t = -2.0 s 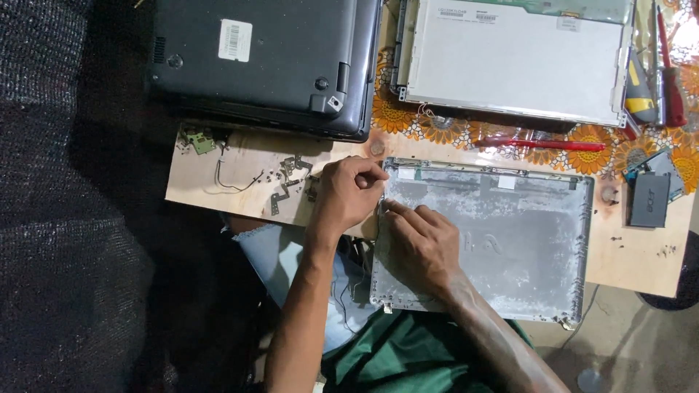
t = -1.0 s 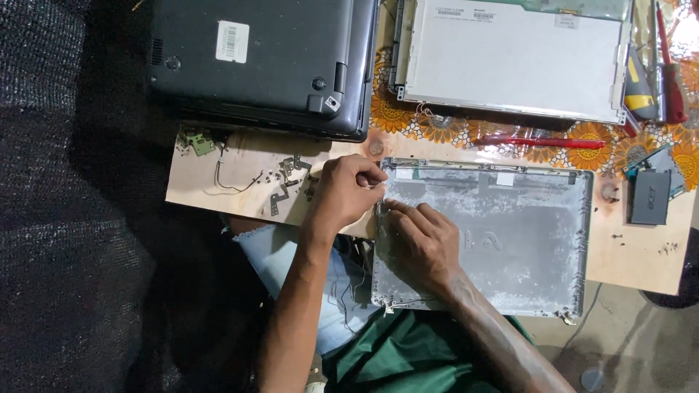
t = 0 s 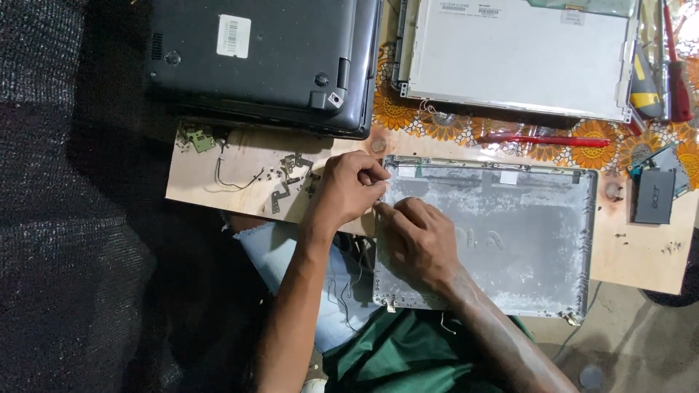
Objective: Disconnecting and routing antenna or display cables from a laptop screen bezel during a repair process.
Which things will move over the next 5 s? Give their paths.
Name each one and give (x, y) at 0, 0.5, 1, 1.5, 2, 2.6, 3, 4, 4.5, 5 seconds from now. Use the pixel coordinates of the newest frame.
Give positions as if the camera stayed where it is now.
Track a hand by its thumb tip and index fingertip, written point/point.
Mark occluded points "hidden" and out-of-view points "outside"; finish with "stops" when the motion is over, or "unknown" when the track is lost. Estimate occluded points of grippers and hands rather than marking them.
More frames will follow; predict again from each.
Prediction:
thin black and white antenna wires: (381, 224) (383, 218) (393, 235) (390, 237) (392, 241) (391, 244) (394, 248) (404, 263) (401, 257) (403, 257)
left hand: (381, 186)/(386, 179) (380, 185)/(386, 178) (379, 186)/(385, 179) (381, 184)/(389, 182) (381, 189)/(384, 179) (378, 184)/(386, 180) (380, 182)/(386, 179) (379, 204)/(374, 186) (379, 203)/(382, 190) (385, 206)/(379, 192)
right hand: (392, 218)/(379, 214) (395, 222)/(379, 222) (394, 224)/(385, 221) (398, 218)/(383, 200) (400, 239)/(388, 206) (394, 210)/(389, 201) (398, 218)/(388, 201) (394, 191)/(395, 185) (388, 187)/(392, 186) (388, 189)/(394, 188)

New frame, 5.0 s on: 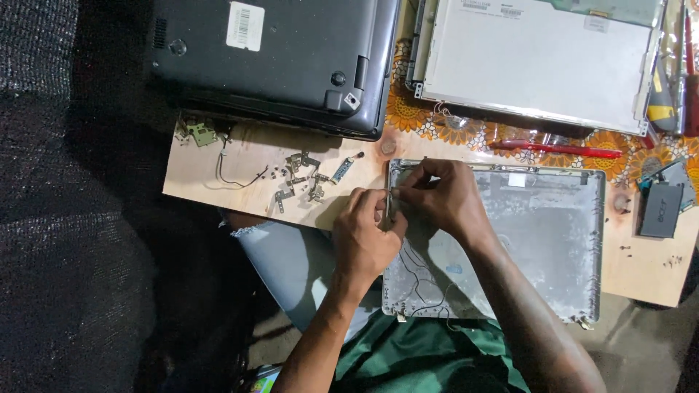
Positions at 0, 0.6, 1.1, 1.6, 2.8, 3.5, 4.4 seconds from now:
thin black and white antenna wires: (411, 265) (409, 264) (409, 265) (407, 264) (402, 235) stops
left hand: (393, 212)/(388, 196) (390, 216)/(389, 200) (389, 209)/(391, 201) (381, 204)/(389, 198) (389, 207)/(390, 198) stops
right hand: (397, 195)/(404, 193) (392, 199)/(403, 193) (395, 197)/(403, 193) (405, 212)/(408, 205) (409, 248)/(408, 247) (418, 250)/(422, 256) (408, 253)/(413, 251)

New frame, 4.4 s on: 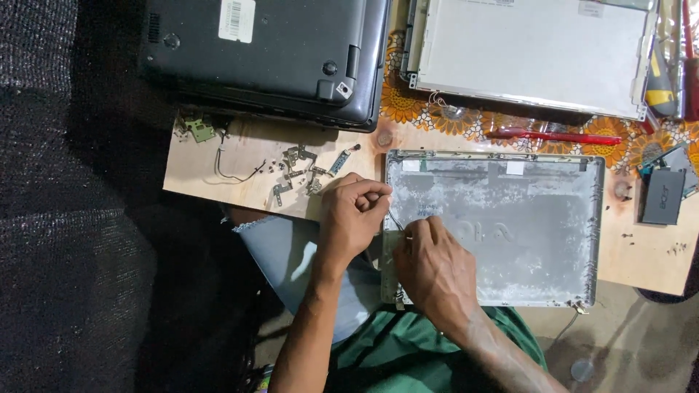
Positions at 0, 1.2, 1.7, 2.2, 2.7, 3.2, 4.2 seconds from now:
thin black and white antenna wires: (400, 227) (394, 221) (393, 219) (389, 225) (389, 222) (392, 227) (385, 232)
right hand: (406, 244)/(411, 242) (402, 237)/(410, 234) (405, 237)/(413, 230) (390, 238)/(401, 240) (388, 229)/(401, 234) (391, 241)/(392, 224) (386, 246)/(384, 240)

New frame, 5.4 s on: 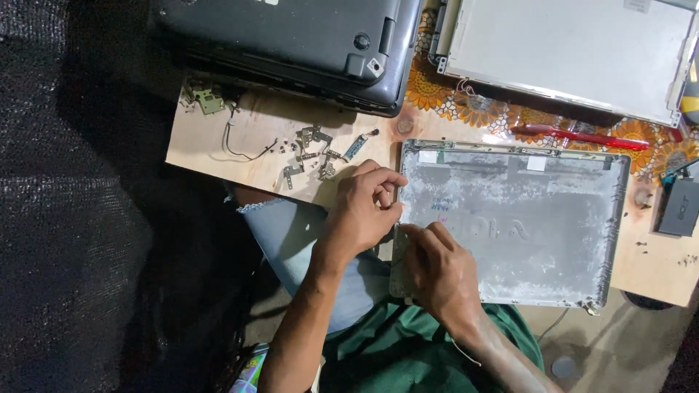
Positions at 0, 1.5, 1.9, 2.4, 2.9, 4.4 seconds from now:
thin black and white antenna wires: (400, 227) (396, 236) (395, 237) (398, 240) (403, 251) (405, 255)
left hand: (399, 204)/(405, 187) (396, 216)/(402, 193) (395, 214)/(402, 193) (395, 209)/(404, 193) (399, 206)/(403, 181) (386, 237)/(394, 237)
right hand: (411, 244)/(403, 228) (396, 253)/(392, 248) (406, 252)/(397, 243) (402, 261)/(399, 240) (412, 222)/(411, 215) (419, 246)/(421, 240)

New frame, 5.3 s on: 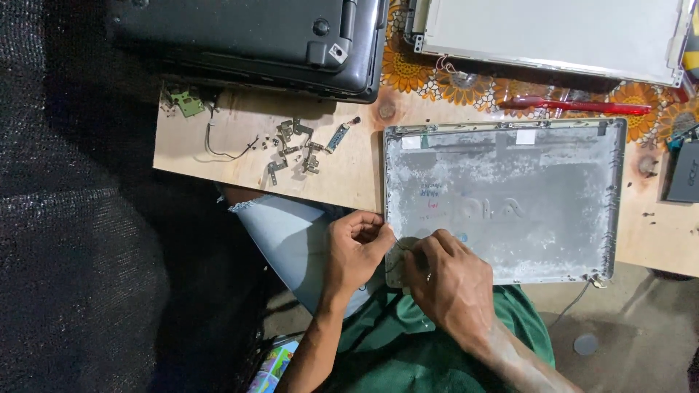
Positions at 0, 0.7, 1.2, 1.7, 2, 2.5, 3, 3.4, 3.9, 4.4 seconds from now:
thin black and white antenna wires: (398, 247) (396, 248) (393, 247) (393, 248) (397, 250) (388, 251) (388, 251) (388, 253) (389, 255) (390, 260)
left hand: (391, 228)/(389, 233) (391, 226)/(387, 232) (391, 224)/(389, 229) (392, 223)/(389, 231) (392, 223)/(390, 230) (391, 221)/(389, 228) (390, 222)/(390, 231) (390, 235)/(388, 243) (392, 235)/(390, 238) (391, 242)/(384, 246)
right hand: (408, 255)/(420, 256) (408, 258)/(417, 263) (395, 256)/(398, 251) (396, 260)/(408, 256) (396, 263)/(400, 246) (390, 269)/(387, 254) (397, 260)/(390, 245) (390, 265)/(386, 252) (394, 267)/(390, 261) (397, 274)/(390, 264)

